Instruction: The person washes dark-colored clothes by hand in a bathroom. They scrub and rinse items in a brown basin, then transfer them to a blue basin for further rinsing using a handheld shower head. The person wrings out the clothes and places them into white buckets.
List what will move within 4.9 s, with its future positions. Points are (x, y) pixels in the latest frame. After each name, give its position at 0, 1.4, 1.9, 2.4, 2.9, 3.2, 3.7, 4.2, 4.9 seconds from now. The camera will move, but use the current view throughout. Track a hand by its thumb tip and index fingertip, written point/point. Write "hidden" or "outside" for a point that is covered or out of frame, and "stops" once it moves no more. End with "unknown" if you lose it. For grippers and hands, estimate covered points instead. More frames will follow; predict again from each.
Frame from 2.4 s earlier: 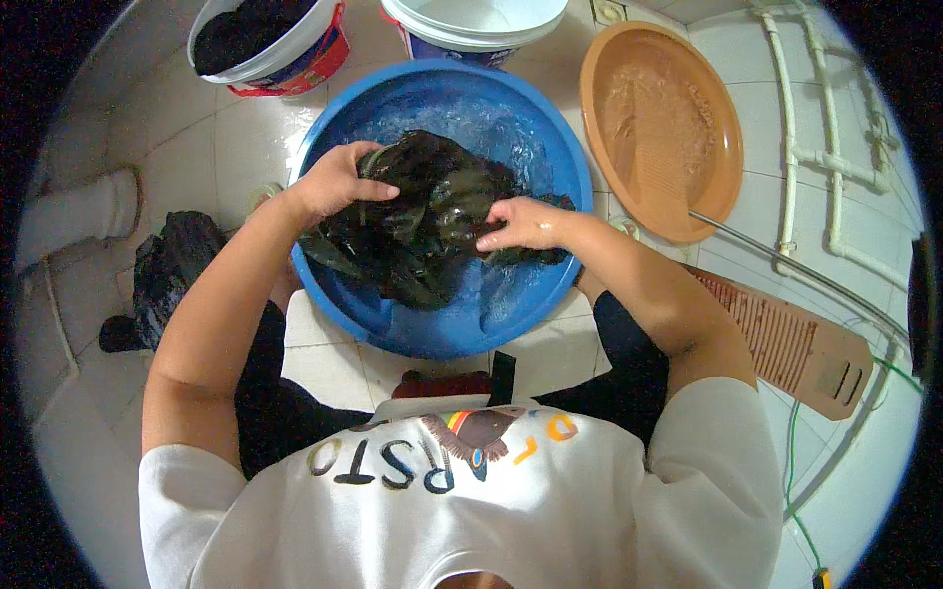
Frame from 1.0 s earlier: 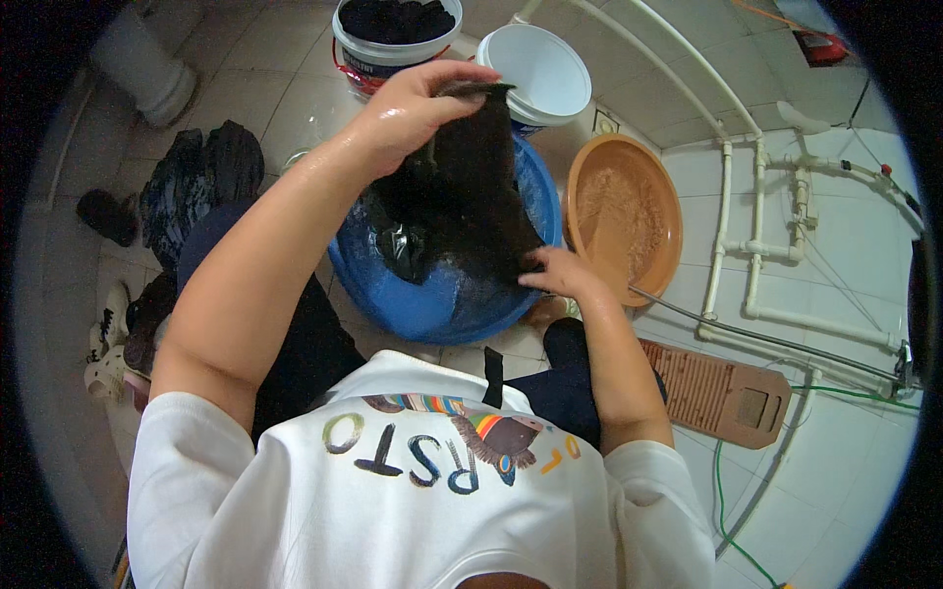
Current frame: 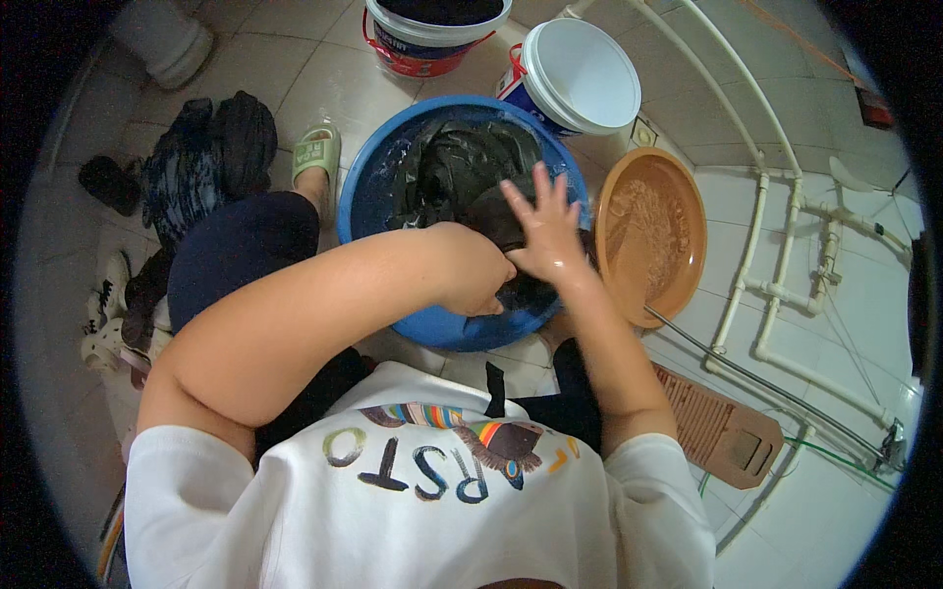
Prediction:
dark green zippered jacket: (474, 191) (499, 259) (621, 183) (733, 220) (538, 232) (509, 209) (487, 198) (485, 189) (652, 195)
left hand: (489, 314)/(505, 277) (467, 218)/(474, 176) (478, 143)/(475, 103) (470, 160)/(466, 120) (468, 181)/(480, 132) (465, 187)/(481, 140) (466, 217)/(499, 166) (466, 232)/(487, 188) (456, 226)/(492, 136)
right hand: (515, 241)/(514, 184) (525, 233)/(532, 212) (810, 128)/(798, 111) unknown

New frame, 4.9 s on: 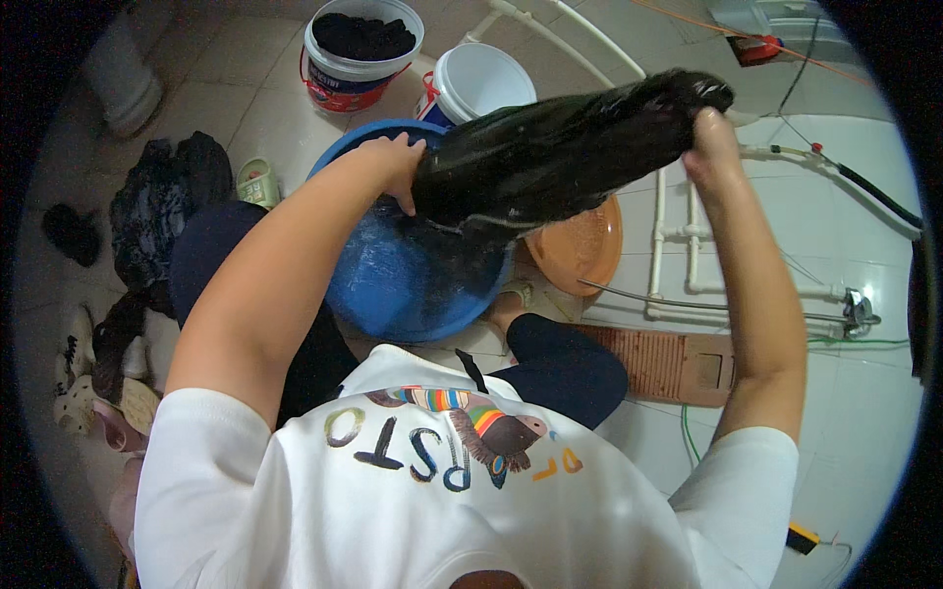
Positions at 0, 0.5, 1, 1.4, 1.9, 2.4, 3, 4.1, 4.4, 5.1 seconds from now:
dark green zippered jacket: (553, 155) (658, 108) (644, 151) (532, 163) (513, 159) (513, 179) (497, 155) (435, 87) (448, 84) (450, 90)
white plastic bucket with blue and red label: (477, 85) (477, 85) (477, 85) (477, 85) (477, 85) (477, 85) (477, 85) (493, 100) (517, 96) (570, 84)
left hand: (405, 215)/(422, 142) (501, 205)/(498, 107) (467, 91)/(467, 91) (441, 80)/(461, 79) (502, 129)/(523, 139) (482, 158)/(506, 167) (473, 153)/(497, 160) (412, 79)/(438, 80) (423, 77)/(448, 78) unknown

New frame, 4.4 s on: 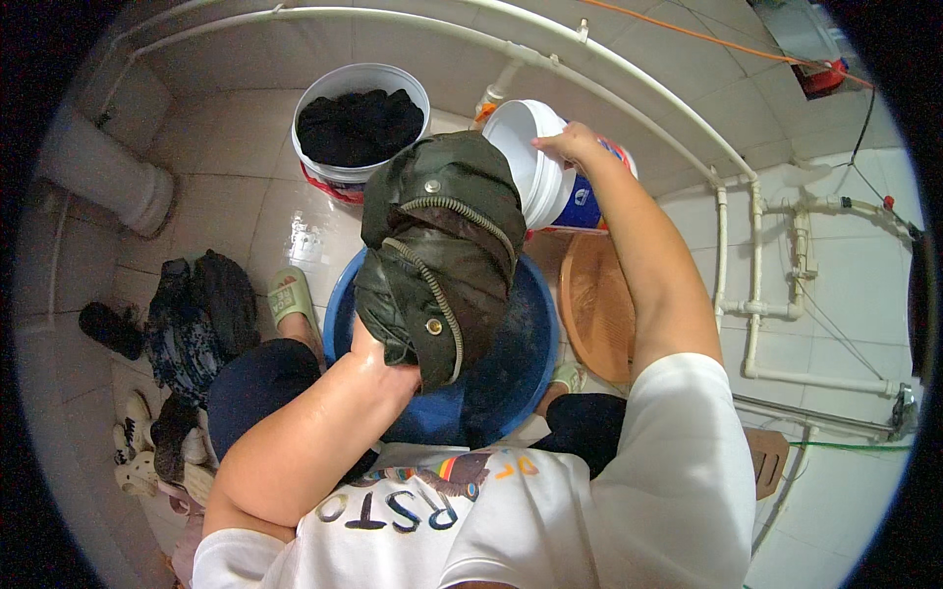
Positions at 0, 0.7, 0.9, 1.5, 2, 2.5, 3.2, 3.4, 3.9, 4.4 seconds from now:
dark green zippered jacket: (439, 247) (442, 257) (443, 260) (420, 274) (484, 310) (566, 271) (535, 166) (531, 166) (537, 168) (508, 163)
white plastic bucket with blue and red label: (553, 174) (614, 155) (574, 155) (547, 152) hidden hidden (487, 190) stops
right hand: (536, 148)/(556, 147) (551, 164)/(578, 149) (545, 151)/(574, 144) (542, 229)/(555, 220) (546, 292)/(553, 269) (737, 176)/(711, 137) (601, 188)/(628, 179) (561, 200)/(596, 183) (603, 207)/(617, 228) (482, 145)/(489, 134)

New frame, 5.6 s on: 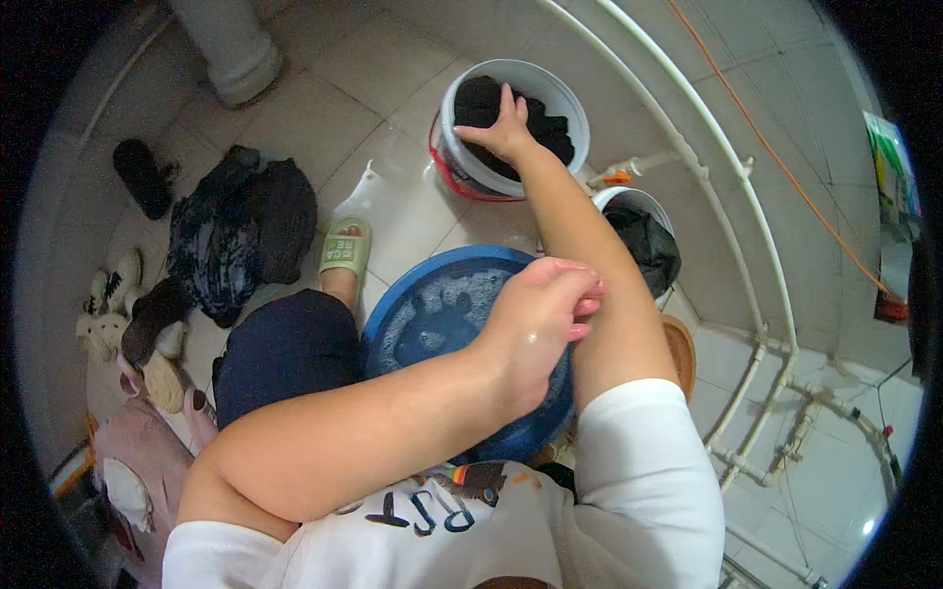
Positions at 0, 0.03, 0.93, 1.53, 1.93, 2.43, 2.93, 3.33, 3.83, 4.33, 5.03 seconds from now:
black knit garment: (516, 125) (515, 125) (668, 189) (555, 427) (495, 373) (491, 358) (489, 349) (500, 349) (509, 369) (491, 363) (489, 348)
left hand: (593, 271)/(601, 276) (588, 268)/(596, 274) (597, 308)/(586, 308) (508, 376)/(508, 368) (436, 324)/(418, 313) (479, 363)/(489, 323) (475, 347)/(479, 304) (498, 306)/(494, 292) (504, 344)/(518, 316) (479, 361)/(498, 333) (495, 288)/(474, 281)
right hand: (463, 137)/(508, 97) (456, 136)/(505, 99) (846, 244)/(842, 212) (645, 474)/(663, 464) (526, 425)/(550, 401) (491, 367)/(519, 339) (490, 351)/(518, 325) (506, 342)/(543, 326) (481, 408)/(488, 386) (501, 362)/(519, 346) (538, 351)/(526, 356)

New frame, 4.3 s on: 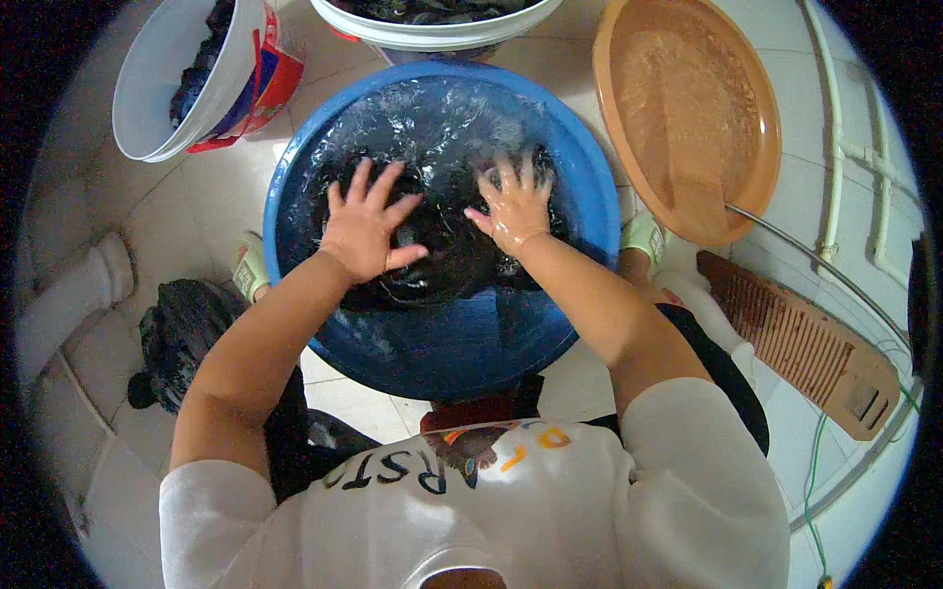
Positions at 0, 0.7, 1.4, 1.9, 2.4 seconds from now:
black knit garment: (438, 236) (438, 209) (435, 229) (441, 242) (431, 238)
left hand: (418, 249)/(414, 196) (377, 149)/(365, 162) (427, 240)/(427, 192) (423, 167)/(407, 148) (417, 180)/(392, 177)
right hand: (470, 209)/(477, 172) (500, 158)/(511, 167) (452, 247)/(469, 198) (475, 186)/(479, 170) (473, 189)/(454, 165)

